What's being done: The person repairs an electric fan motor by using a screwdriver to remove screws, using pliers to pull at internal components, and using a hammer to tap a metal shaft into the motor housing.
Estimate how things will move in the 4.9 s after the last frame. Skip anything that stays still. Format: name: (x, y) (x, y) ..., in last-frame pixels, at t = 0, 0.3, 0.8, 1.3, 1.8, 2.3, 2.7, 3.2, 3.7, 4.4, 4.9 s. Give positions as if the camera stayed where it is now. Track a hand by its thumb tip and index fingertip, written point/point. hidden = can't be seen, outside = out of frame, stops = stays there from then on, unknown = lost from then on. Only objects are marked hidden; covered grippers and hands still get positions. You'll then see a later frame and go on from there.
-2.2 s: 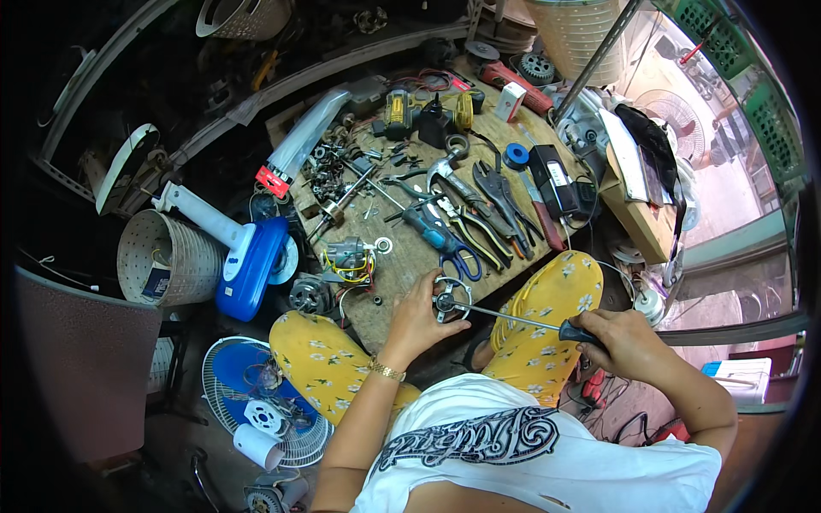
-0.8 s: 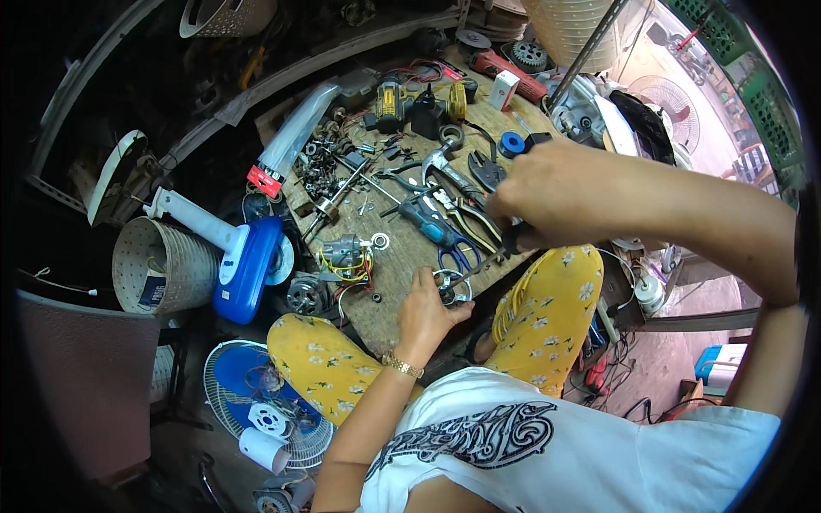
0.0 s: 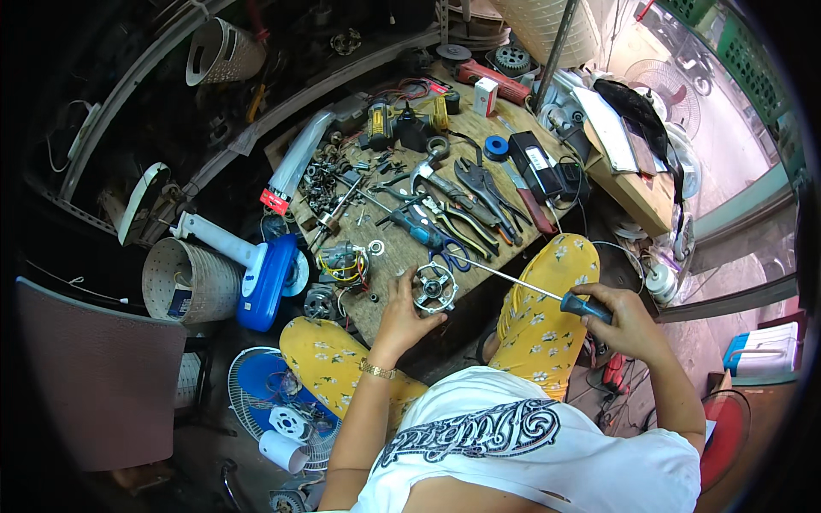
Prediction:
round metal motor end housing: (434, 289) (435, 288) (439, 290) (440, 288) (443, 288) stops
long screwdriver with black and blue handle: (536, 290) (533, 313) (539, 305) (531, 319) (523, 314) (519, 304) (490, 262) (476, 248) (532, 294) (525, 287) (492, 256)
left hand: (443, 314)/(413, 269) (447, 312)/(413, 265) (432, 287)/(426, 266) (453, 307)/(430, 264) (457, 304)/(431, 267) (460, 304)/(432, 275) (459, 303)/(431, 277) (459, 302)/(430, 272) (457, 309)/(432, 265) (459, 310)/(443, 259) (459, 307)/(437, 261)
right hand: (588, 322)/(579, 293) (583, 343)/(570, 313) (589, 337)/(577, 306) (582, 348)/(566, 319) (575, 341)/(556, 316) (566, 323)/(551, 301) (535, 259)/(525, 248) (511, 233)/(500, 222) (582, 310)/(569, 289) (568, 301)/(556, 285) (522, 249)/(518, 239)

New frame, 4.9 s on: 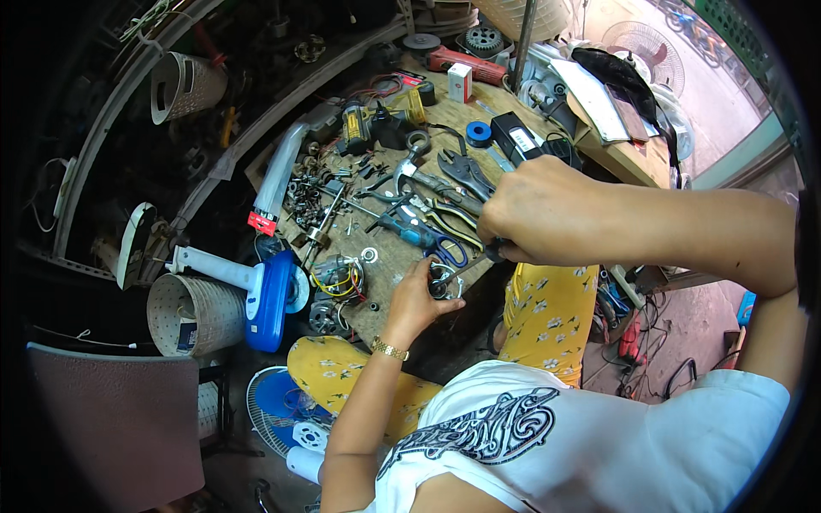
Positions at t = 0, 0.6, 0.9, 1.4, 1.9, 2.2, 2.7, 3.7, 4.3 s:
round metal motor end housing: (444, 282) (441, 277) (436, 275) (424, 271) (408, 281) (412, 278) (403, 274) (377, 279) (391, 305)
long screwdriver with black and blue handle: (482, 256) (448, 267) (527, 254) (582, 295) (549, 337) (539, 339) (518, 346) (577, 310) (574, 297)
left hand: (460, 305)/(432, 260) (461, 299)/(422, 260) (453, 295)/(421, 261) (412, 279)/(409, 274) (415, 306)/(395, 280) (397, 301)/(392, 270) (361, 284)/(383, 259) (341, 288)/(364, 291) (367, 300)/(378, 301)
right hand: (513, 245)/(508, 235) (473, 236)/(460, 222) (561, 232)/(549, 200) (616, 289)/(602, 265) (583, 340)/(575, 319) (569, 348)/(564, 326) (541, 370)/(542, 341) (598, 332)/(574, 306) (580, 305)/(566, 291)

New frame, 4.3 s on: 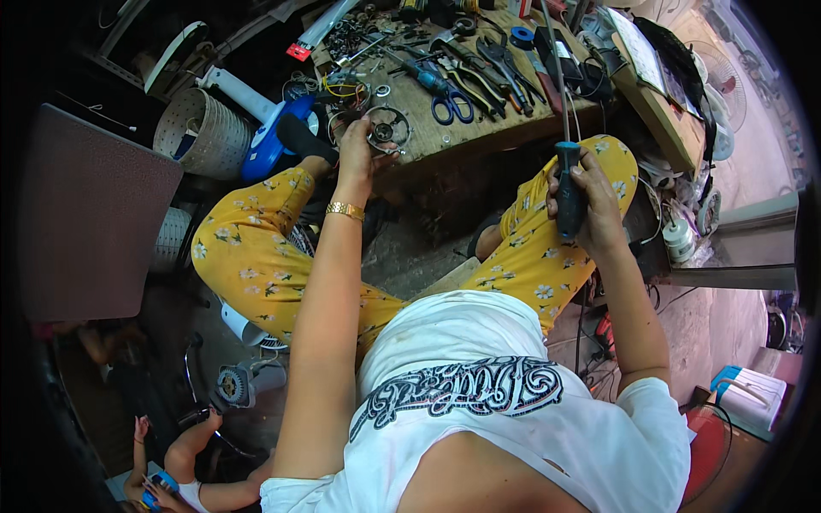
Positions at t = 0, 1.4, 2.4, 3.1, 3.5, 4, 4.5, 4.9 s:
round metal motor end housing: (385, 131) (406, 144) (412, 157) (414, 156) (416, 155) (419, 159) (415, 156) (413, 155)
long screwdriver with black and blue handle: (566, 122) (420, 70) stops
small round metal bushing: (368, 133) (368, 133) (368, 133) (414, 127) (411, 146) stops
left hand: (364, 116)/(374, 124) (382, 138)/(394, 142) (406, 152)/(399, 146) (405, 161)/(400, 152) (412, 159)/(405, 148) (417, 158)/(406, 150) (416, 156)/(406, 153) (415, 157)/(402, 155)
right hand: (574, 167)/(563, 154) (484, 108)/(471, 93) (389, 121)/(384, 116) (420, 134)/(415, 122) (426, 150)/(418, 138) (431, 142)/(432, 128) (425, 151)/(430, 133) (422, 153)/(426, 138)

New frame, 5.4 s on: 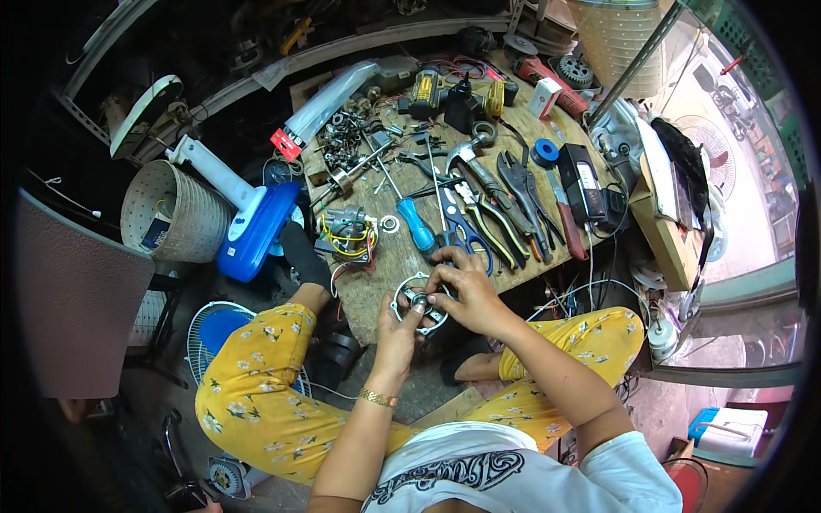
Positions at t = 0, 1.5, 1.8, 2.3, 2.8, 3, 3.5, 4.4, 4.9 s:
round metal motor end housing: (419, 304) (415, 297) (417, 298) (409, 298) (407, 297) (425, 311) (414, 317) (425, 320) (423, 318)
pliers with yellow and black handles: (481, 215) (481, 215) (481, 215) (499, 225) (529, 264) (521, 283) (460, 352) (461, 347) (461, 355)
small round metal bushing: (422, 299) hidden (424, 213) stops
left hand: (420, 304)/(407, 303) (412, 302)/(398, 297) (417, 309)/(400, 301) (413, 309)/(394, 298) (367, 295)/(392, 279) (373, 295)/(402, 277) (378, 298)/(402, 284) (410, 309)/(419, 295) (423, 321)/(414, 301)
right hand: (436, 297)/(438, 284) (435, 207)/(433, 198) (496, 225)/(492, 210) (502, 216)/(512, 198) (551, 313)/(521, 272) (531, 351)/(514, 308) (483, 389)/(472, 357) (482, 373)/(475, 349) (481, 381)/(476, 361)

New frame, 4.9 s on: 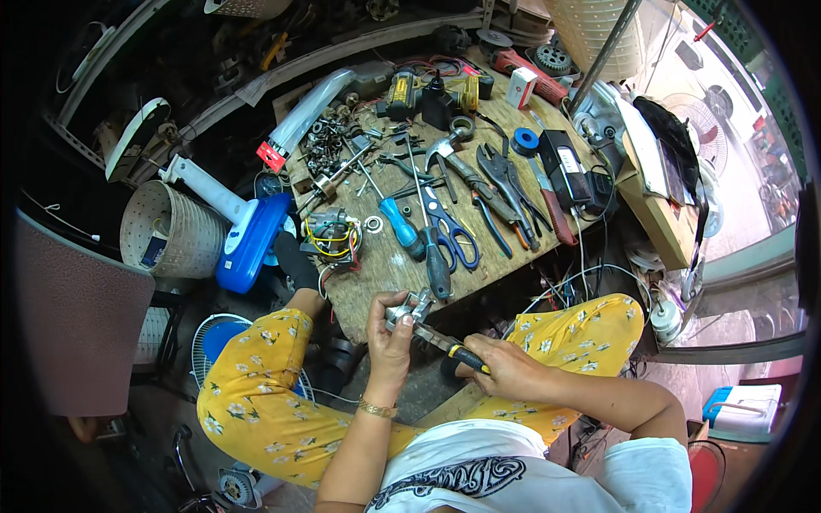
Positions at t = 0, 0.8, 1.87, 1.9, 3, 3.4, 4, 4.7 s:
round metal motor end housing: (410, 313) (395, 310) (402, 317) (403, 317) (410, 324) (413, 328) (414, 330) (401, 318)
pliers with yellow and black handles: (452, 348) (495, 255) (429, 363) (429, 363) (439, 363) stops
left hand: (410, 315)/(402, 298) (354, 296)/(392, 287) (374, 315)/(384, 289) (374, 315)/(384, 289) (386, 312)/(398, 292) (392, 318)/(405, 297) (399, 326)/(412, 307) (375, 306)/(391, 288)
right hand: (476, 373)/(469, 354) (517, 289)/(519, 262) (443, 403)/(428, 384) (443, 402)/(427, 384) (453, 389)/(444, 377) (450, 405)/(442, 384) (448, 412)/(436, 388) (462, 405)/(445, 382)

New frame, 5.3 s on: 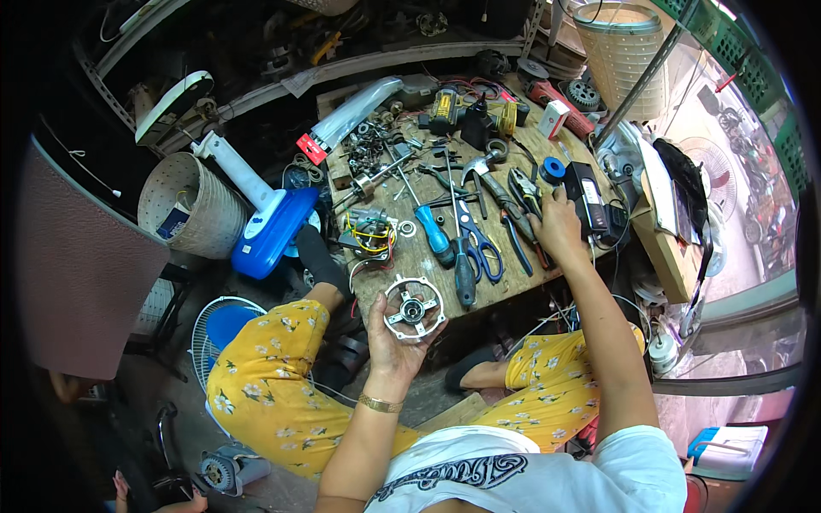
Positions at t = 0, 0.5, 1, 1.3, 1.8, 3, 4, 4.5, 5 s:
round metal motor end housing: (413, 310) (421, 309) (426, 310) (431, 311) (435, 318) (425, 310) (421, 312) (426, 319) (431, 326)
pliers with yellow and black handles: (530, 200) (528, 202) (528, 202) (528, 202) (528, 202) (528, 202) (502, 331) (460, 358) (469, 365)
small round metal bushing: (440, 219) (436, 254) (431, 296) (429, 309) (434, 317) (500, 242) stops
left hand: (376, 293)/(410, 286) (382, 292)/(413, 287) (392, 297)/(413, 290) (402, 299)/(413, 291) (408, 313)/(419, 297) (389, 308)/(408, 287) (392, 308)/(407, 297) (405, 320)/(419, 302) (408, 328)/(430, 314)
right hand: (533, 218)/(547, 203) (448, 225)/(442, 214) (441, 301)/(442, 285) (435, 321)/(441, 305) (439, 325)/(444, 315) (523, 235)/(525, 221) (518, 372)/(494, 350) (476, 404)/(450, 382) (479, 401)/(457, 378)

